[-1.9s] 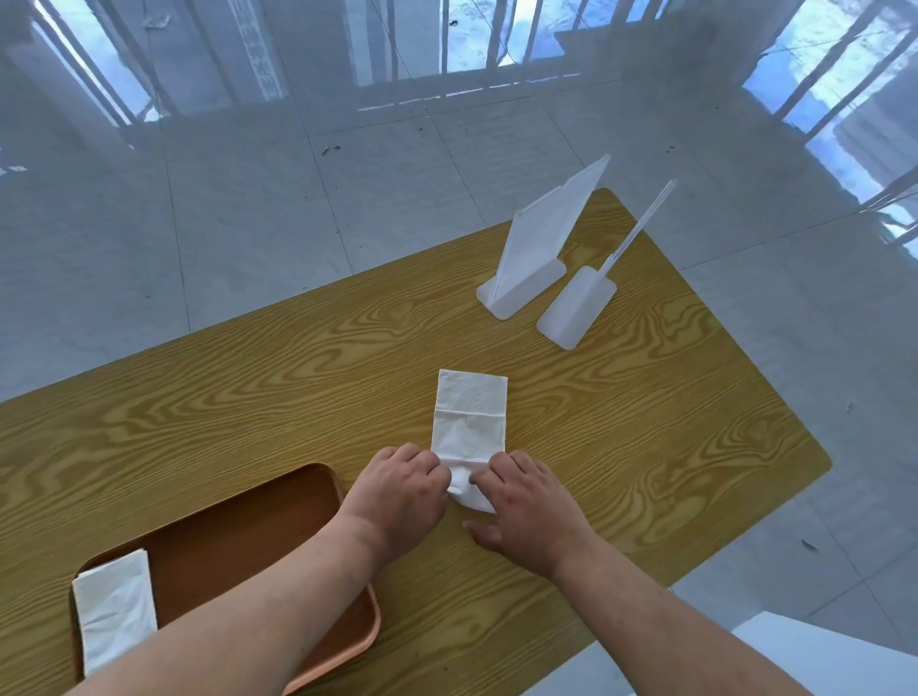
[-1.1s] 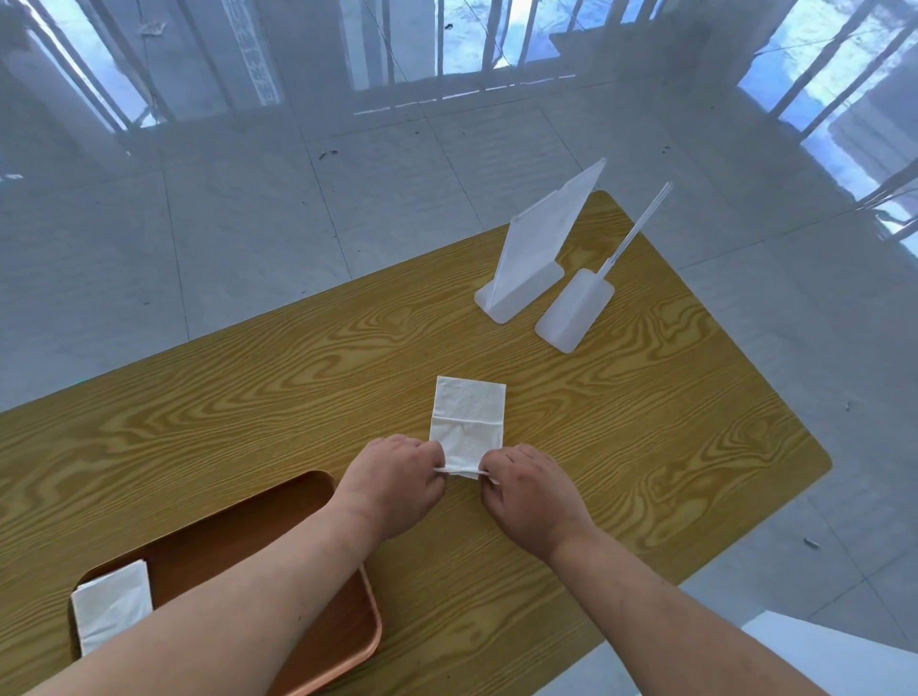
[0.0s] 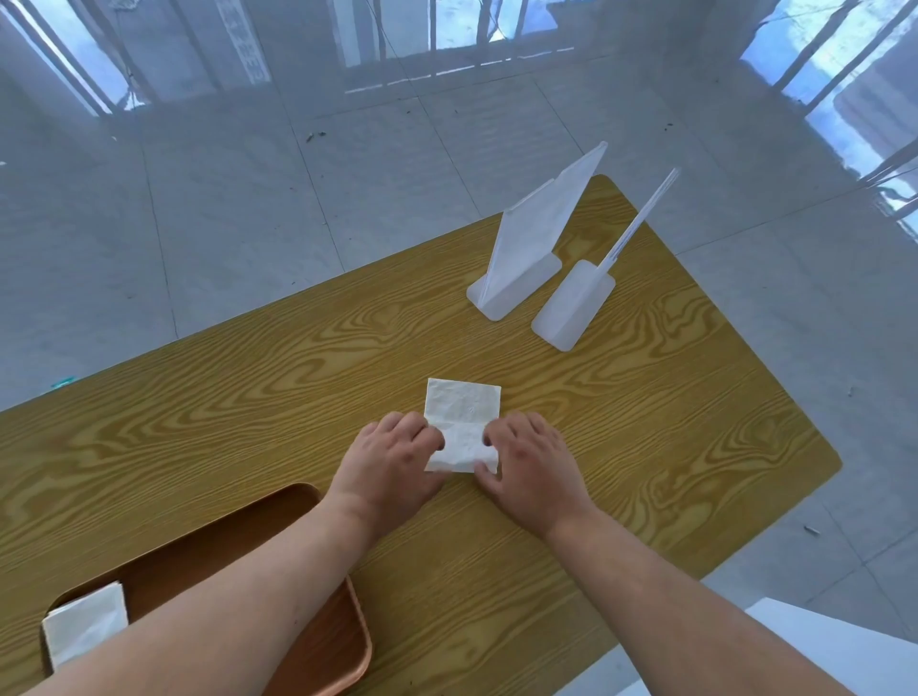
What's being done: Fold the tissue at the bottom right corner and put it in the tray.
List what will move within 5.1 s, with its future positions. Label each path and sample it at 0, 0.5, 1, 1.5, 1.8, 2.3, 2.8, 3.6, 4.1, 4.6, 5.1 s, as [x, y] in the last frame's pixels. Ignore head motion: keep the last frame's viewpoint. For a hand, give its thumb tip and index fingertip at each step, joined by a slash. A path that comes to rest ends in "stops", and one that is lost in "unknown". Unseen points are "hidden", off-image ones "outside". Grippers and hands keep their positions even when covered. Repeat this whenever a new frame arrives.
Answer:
white paper tissue: [463, 426] [462, 422] [461, 428] [460, 431] [465, 431] [464, 429] [465, 428] [458, 426] [461, 427] [466, 435] [459, 446]
left hand: [449, 470]/[436, 447] [445, 480]/[438, 450] [441, 471]/[442, 428] [436, 432]/[417, 445] [436, 418]/[426, 436] [434, 410]/[421, 429] [450, 428]/[440, 413] [456, 460]/[446, 421] [455, 469]/[449, 407] [460, 438]/[449, 418] [446, 443]/[437, 429]
right hand: [477, 461]/[490, 449] [470, 459]/[477, 466] [476, 462]/[476, 462] [484, 442]/[491, 452] [491, 435]/[498, 449] [495, 425]/[507, 444] [480, 429]/[488, 407] [456, 471]/[471, 411] [451, 483]/[476, 413] [479, 443]/[484, 423] [482, 441]/[483, 437]

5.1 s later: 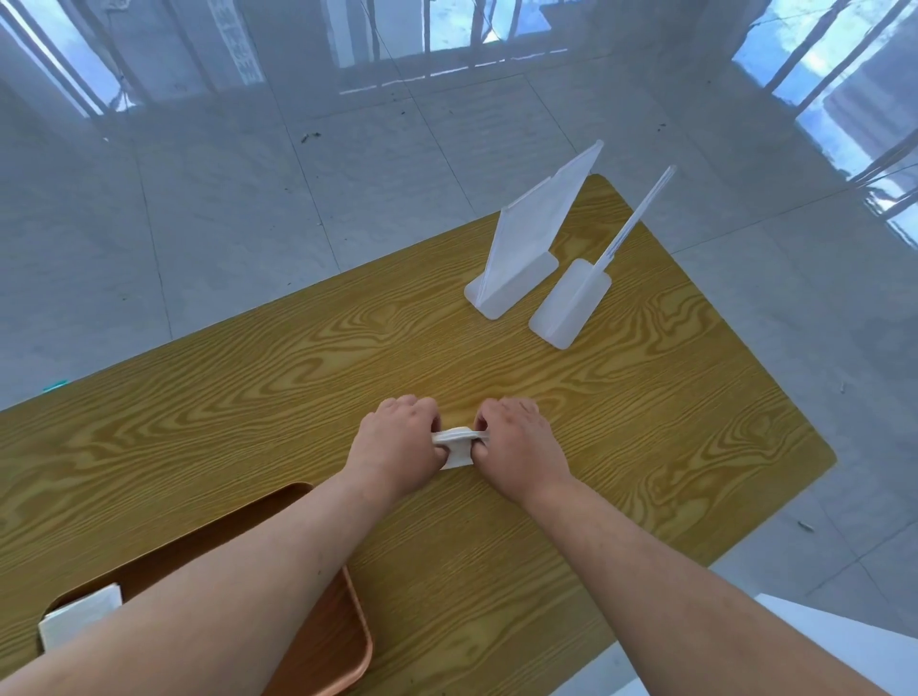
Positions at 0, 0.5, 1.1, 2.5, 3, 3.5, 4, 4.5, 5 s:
white paper tissue: [458, 445] [383, 437] [217, 501] [70, 668] stops
left hand: [444, 442]/[435, 429] [377, 447]/[372, 434] [190, 512]/[197, 517] outside/[54, 673] outside/[66, 690] outside/[95, 691] outside/[98, 692] outside/[115, 695] outside/[33, 632]
right hand: [480, 440]/[481, 436] [389, 436]/[390, 382] [234, 497]/[230, 505] outside/[71, 638] outside/[78, 629] [129, 692]/[53, 643] [136, 688]/[50, 651] [130, 692]/[43, 657] outside/[88, 620]

